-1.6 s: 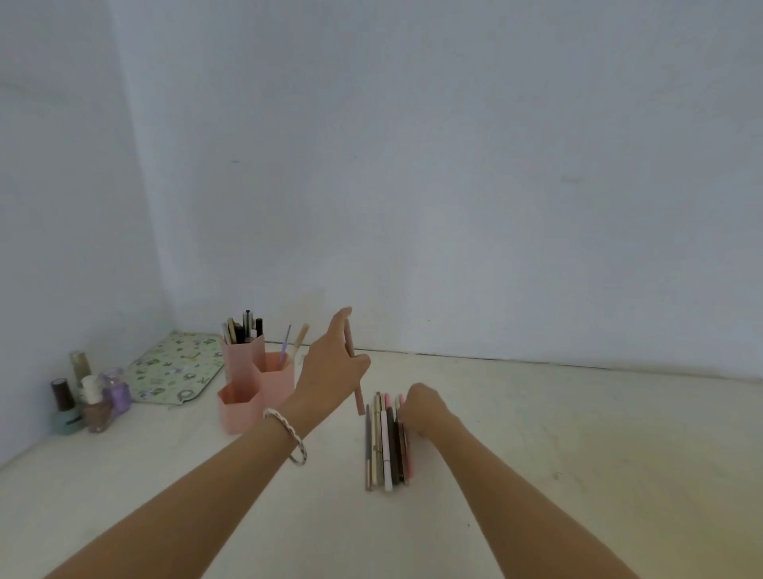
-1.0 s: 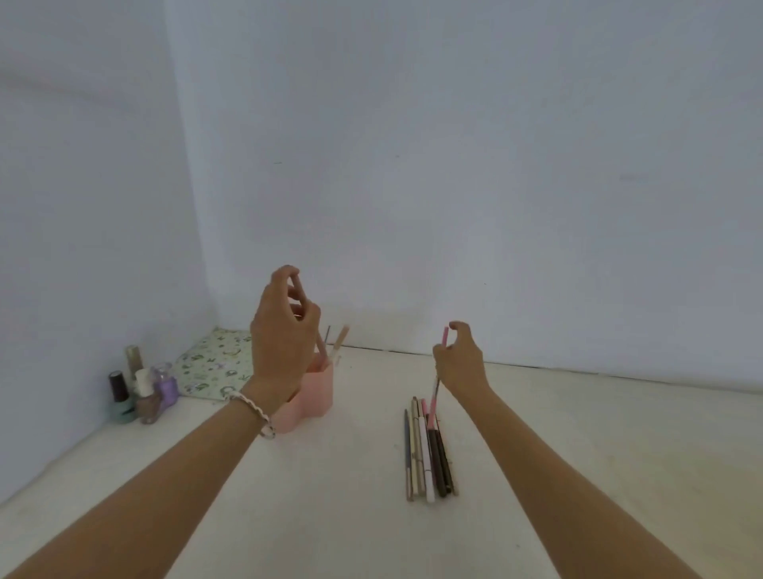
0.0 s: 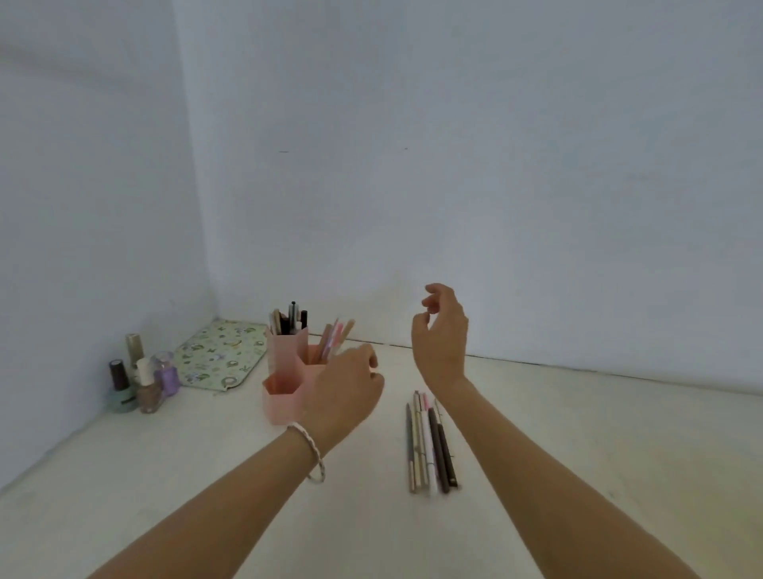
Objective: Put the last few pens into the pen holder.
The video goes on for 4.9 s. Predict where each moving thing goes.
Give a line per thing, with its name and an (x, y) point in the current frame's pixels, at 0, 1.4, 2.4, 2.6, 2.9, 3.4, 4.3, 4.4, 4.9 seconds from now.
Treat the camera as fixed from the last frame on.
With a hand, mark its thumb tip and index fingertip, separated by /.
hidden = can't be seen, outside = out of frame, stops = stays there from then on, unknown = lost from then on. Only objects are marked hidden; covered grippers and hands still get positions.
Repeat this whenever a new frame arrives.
slim gray pen: (410, 448) (380, 376) (325, 339) stops
slim taupe pen: (447, 444) (446, 445) (332, 319) (330, 341) hidden hidden hidden hidden hidden
pale yellow pen: (417, 450) (417, 450) (417, 450) (417, 450) (417, 450) (420, 408) (397, 401) (407, 356) (325, 309)
black pen with silver cap: (445, 444) (445, 444) (445, 444) (445, 444) (445, 444) (445, 444) (445, 444) (445, 444) (450, 356)
left hand: (371, 371)/(375, 368) (380, 356)/(378, 354) (285, 306)/(288, 283) (299, 329)/(305, 316) (400, 408)/(395, 404) (401, 388)/(393, 348) (386, 401)/(381, 406) (399, 365)/(394, 375) (328, 306)/(304, 257)
right hand: (425, 318)/(424, 290) (446, 412)/(449, 414) (336, 302)/(342, 288) (342, 324)/(348, 314) (455, 326)/(449, 311) (482, 393)/(474, 381) (485, 406)/(480, 392) (480, 406)/(477, 394) (451, 334)/(460, 299)

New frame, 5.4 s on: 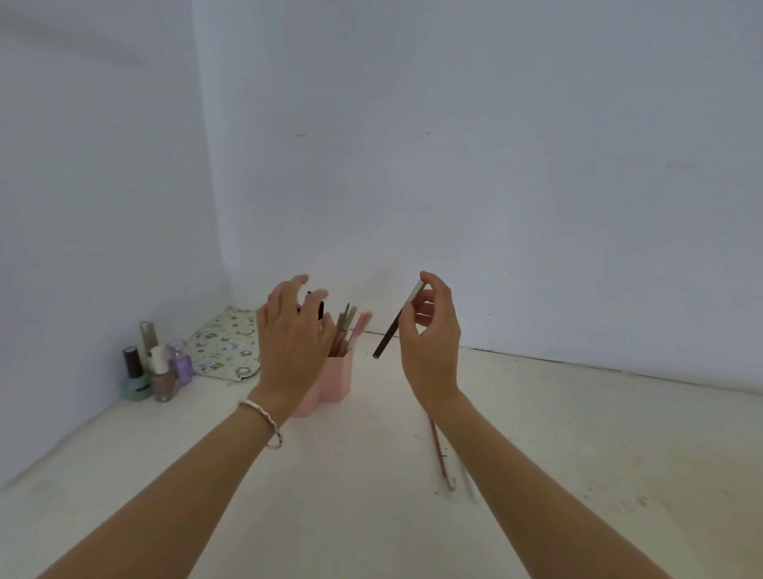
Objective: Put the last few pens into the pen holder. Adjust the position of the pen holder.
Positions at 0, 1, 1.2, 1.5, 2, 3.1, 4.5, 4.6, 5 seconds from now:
pale yellow pen: (336, 316) (326, 341) stops
black pen with silver cap: (399, 320) (349, 333) (349, 333) (349, 333) hidden hidden hidden hidden hidden
cream and gold pen: hidden (440, 453) (435, 446) (432, 350) (359, 290) hidden (338, 318) stops
dark brown pen: (481, 449) (481, 449) (481, 449) (481, 449) (486, 391) hidden hidden hidden hidden
reddish brown pen: (440, 454) (440, 454) (440, 454) (440, 454) (440, 454) (440, 454) (329, 284) (321, 290) hidden
pink and silver pen: (470, 428) (470, 428) (470, 428) (470, 428) (470, 428) hidden (459, 336) (443, 331) (384, 306)
left hand: (322, 318)/(321, 302) (432, 419)/(433, 415) (431, 418)/(432, 417) (439, 344)/(424, 309) (356, 273)/(337, 227) (356, 317)/(363, 309) (326, 292)/(298, 217) (319, 303)/(304, 233) (302, 269)/(307, 250)
right hand: (411, 306)/(417, 276) (517, 351)/(504, 338) (518, 363)/(505, 349) (487, 407)/(481, 411) (477, 360)/(474, 341) (409, 313)/(404, 287) (463, 315)/(479, 272) (449, 316)/(465, 275) (398, 298)/(412, 262)

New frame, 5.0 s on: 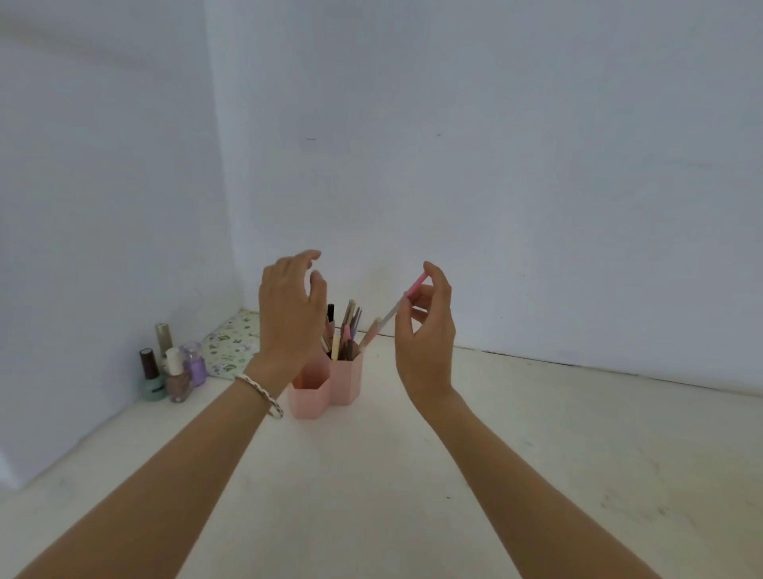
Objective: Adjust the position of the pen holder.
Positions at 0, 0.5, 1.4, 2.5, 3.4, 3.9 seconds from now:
pink hexagonal pen holder: (325, 378) (325, 378) (325, 378) (325, 378) (322, 349) (320, 326)
cream and gold pen: (464, 449) (464, 449) (461, 349) hidden hidden hidden
white pen: hidden hidden (516, 478) (389, 292) hidden hidden
left hand: (312, 272)/(317, 253) (384, 324)/(392, 313) (457, 349)/(456, 344) (316, 273)/(314, 256) (332, 363)/(311, 346) (325, 341)/(306, 323)
right hand: (408, 301)/(423, 265) (436, 322)/(427, 284) (484, 426)/(484, 414) (406, 285)/(423, 250) (335, 361)/(346, 361) (329, 339)/(340, 339)

